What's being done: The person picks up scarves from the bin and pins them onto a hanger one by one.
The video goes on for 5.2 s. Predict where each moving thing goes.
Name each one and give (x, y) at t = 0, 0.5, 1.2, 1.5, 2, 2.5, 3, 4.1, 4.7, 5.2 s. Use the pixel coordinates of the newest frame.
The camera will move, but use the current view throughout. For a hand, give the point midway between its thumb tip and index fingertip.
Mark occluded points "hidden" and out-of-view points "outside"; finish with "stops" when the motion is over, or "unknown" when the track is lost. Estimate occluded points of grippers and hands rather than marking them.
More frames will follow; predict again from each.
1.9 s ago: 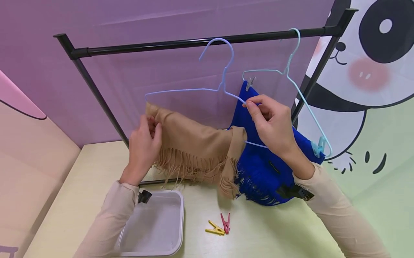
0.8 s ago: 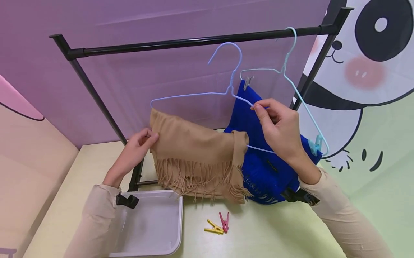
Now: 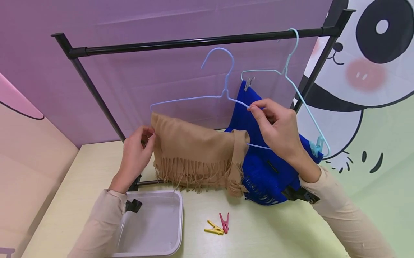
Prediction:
periwinkle blue wire hanger: (225, 95) (221, 99) (213, 96) (210, 98) (206, 98) (200, 102) (196, 104) (213, 92) (220, 92) (227, 88)
tan fringed scarf: (198, 153) (197, 159) (185, 151) (186, 154) (193, 158) (191, 156) (191, 156) (210, 160) (216, 162) (217, 162)
left hand: (165, 134) (190, 134) (232, 158) (235, 146) (252, 157) (247, 151) (247, 147) (197, 136) (186, 159) (188, 158)
right hand: (256, 110) (254, 112) (246, 111) (240, 113) (238, 113) (233, 116) (230, 116) (246, 105) (252, 106) (258, 103)

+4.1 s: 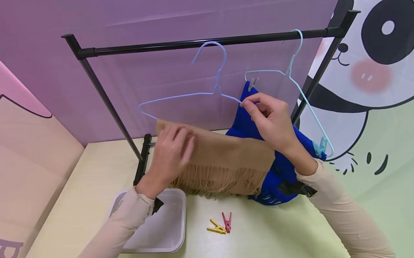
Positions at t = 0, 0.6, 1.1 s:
periwinkle blue wire hanger: (217, 92) (224, 92) (230, 88)
left hand: (201, 135) (189, 158) (191, 157)
right hand: (250, 105) (256, 106) (262, 103)

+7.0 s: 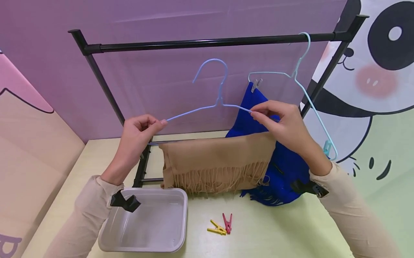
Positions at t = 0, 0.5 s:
right hand: (259, 114) (270, 119)

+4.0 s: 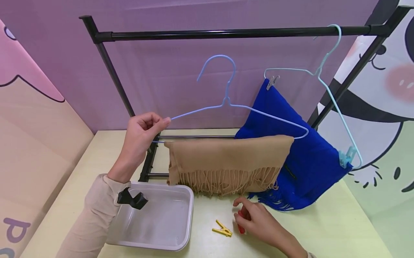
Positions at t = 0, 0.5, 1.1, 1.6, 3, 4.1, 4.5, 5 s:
periwinkle blue wire hanger: (226, 104) (227, 104) (229, 105) (229, 105) (235, 105) stops
tan fringed scarf: (227, 164) (226, 165) (227, 165) (228, 165) (226, 170) (225, 174) stops
red clothespin: (241, 224) (238, 213) (238, 196) (230, 185) (203, 145) (178, 143) (177, 144) (178, 140)
right hand: (240, 210) (241, 204) (241, 191) (240, 181) (214, 143) (187, 139) stops

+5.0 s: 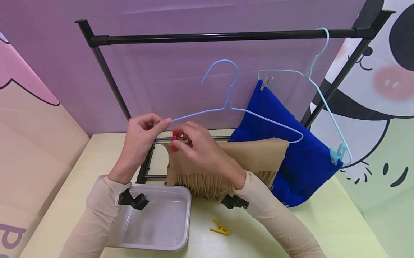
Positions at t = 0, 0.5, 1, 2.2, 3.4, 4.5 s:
periwinkle blue wire hanger: (228, 107) (223, 106) (219, 104) (219, 108) stops
tan fringed scarf: (221, 175) (235, 160) (232, 159) (219, 166) stops
yellow clothespin: (221, 229) (221, 229) (221, 229) (221, 229) (220, 228) (220, 215)
right hand: (181, 139) (194, 143) (199, 159) (218, 201) (223, 225) (224, 212)

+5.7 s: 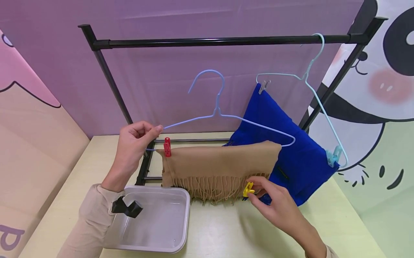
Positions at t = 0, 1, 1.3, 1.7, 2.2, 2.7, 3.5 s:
yellow clothespin: (248, 189) (286, 155) (286, 150) (276, 153) (274, 143) (273, 142) hidden
right hand: (254, 186) (295, 164) (292, 156) (283, 154) (282, 144) (295, 133) (249, 122)

